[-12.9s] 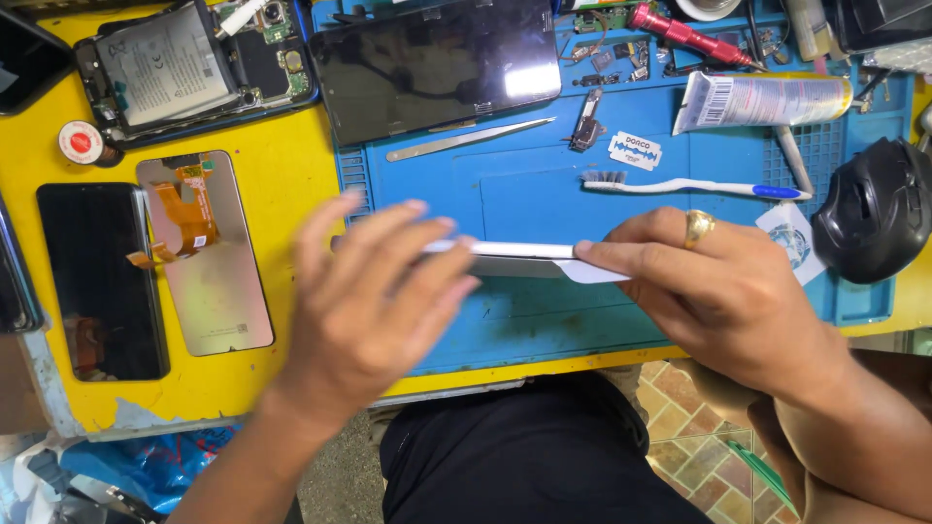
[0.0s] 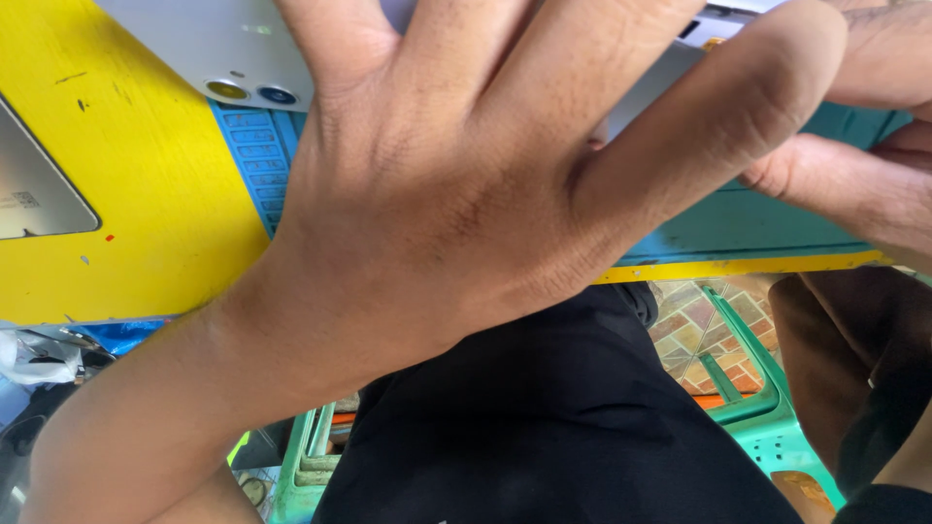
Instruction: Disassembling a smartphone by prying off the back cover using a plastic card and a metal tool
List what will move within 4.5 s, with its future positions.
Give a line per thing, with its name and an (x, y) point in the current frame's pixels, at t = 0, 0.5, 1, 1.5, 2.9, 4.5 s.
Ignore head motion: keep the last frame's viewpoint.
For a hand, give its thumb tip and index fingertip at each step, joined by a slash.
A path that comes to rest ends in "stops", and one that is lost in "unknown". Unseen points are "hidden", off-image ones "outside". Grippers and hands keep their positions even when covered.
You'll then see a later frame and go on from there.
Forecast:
white smartphone with pink sticker: (422, 44) (420, 46) (417, 47) (421, 45) (430, 44) (392, 18)
left hand: (392, 76)/(391, 76) (377, 72)/(379, 72) (409, 65)/(412, 65) (406, 47)/(409, 45) (402, 50)/(405, 52) unknown

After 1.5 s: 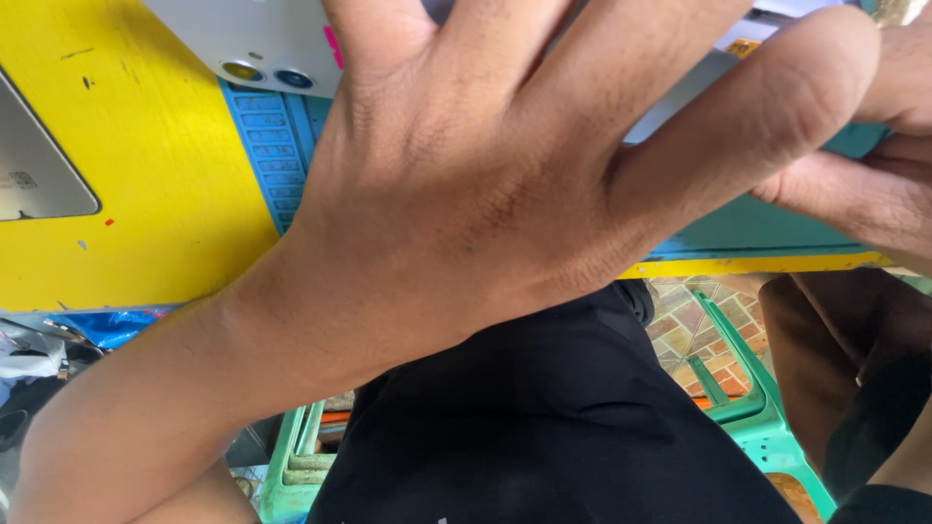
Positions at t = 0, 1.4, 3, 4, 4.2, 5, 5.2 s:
white smartphone with pink sticker: (437, 36) (445, 36) outside hidden hidden hidden hidden
right hand: (724, 171)/(690, 100) (706, 139)/(703, 53) (726, 135)/(756, 129) unknown

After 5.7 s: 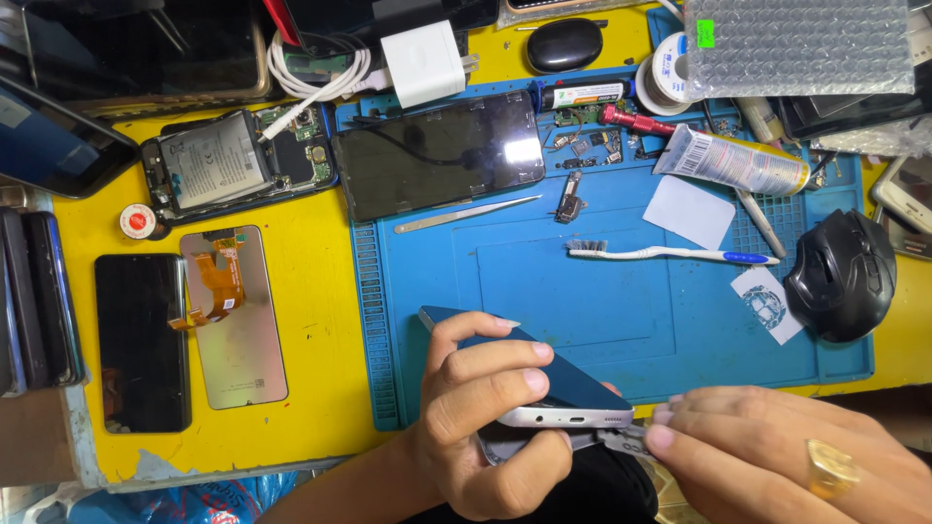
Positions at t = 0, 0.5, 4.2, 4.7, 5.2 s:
white smartphone with pink sticker: (550, 386) (550, 388) (482, 312) (487, 304) (492, 303)
metal razor blade: (626, 441) (616, 439) hidden hidden (581, 317)
left hand: (539, 412)/(559, 445) (535, 416)/(557, 445) (518, 309)/(487, 324) (506, 300)/(495, 331) (502, 304)/(499, 331)
right hand: (686, 491)/(643, 429) (665, 459)/(627, 427) unknown

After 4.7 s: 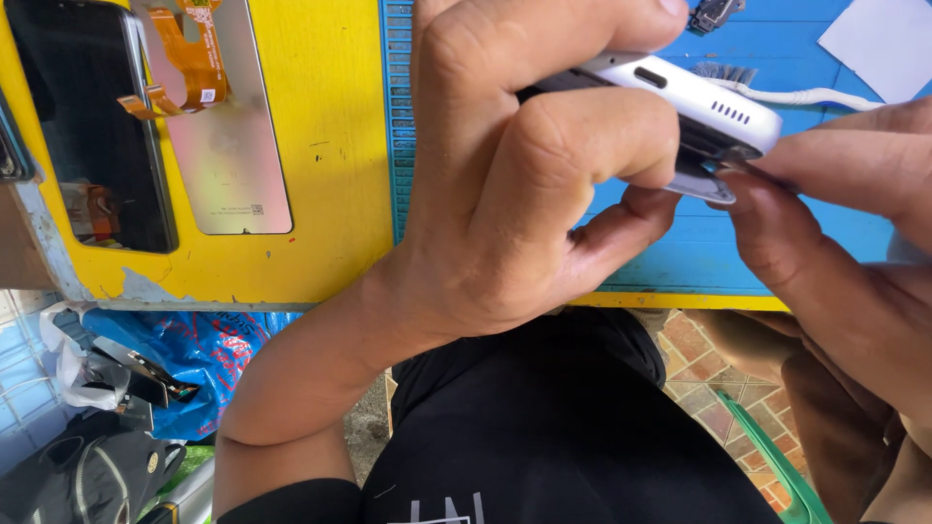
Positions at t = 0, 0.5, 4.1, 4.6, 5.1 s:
white smartphone with pink sticker: (641, 105) (646, 106) (651, 94) (649, 97) (617, 144)
metal razor blade: hidden (727, 170) hidden hidden (777, 233)
left hand: (668, 105)/(655, 151) (652, 115)/(658, 154) (605, 128)/(631, 153) (597, 118)/(628, 147) (665, 183)/(659, 178)

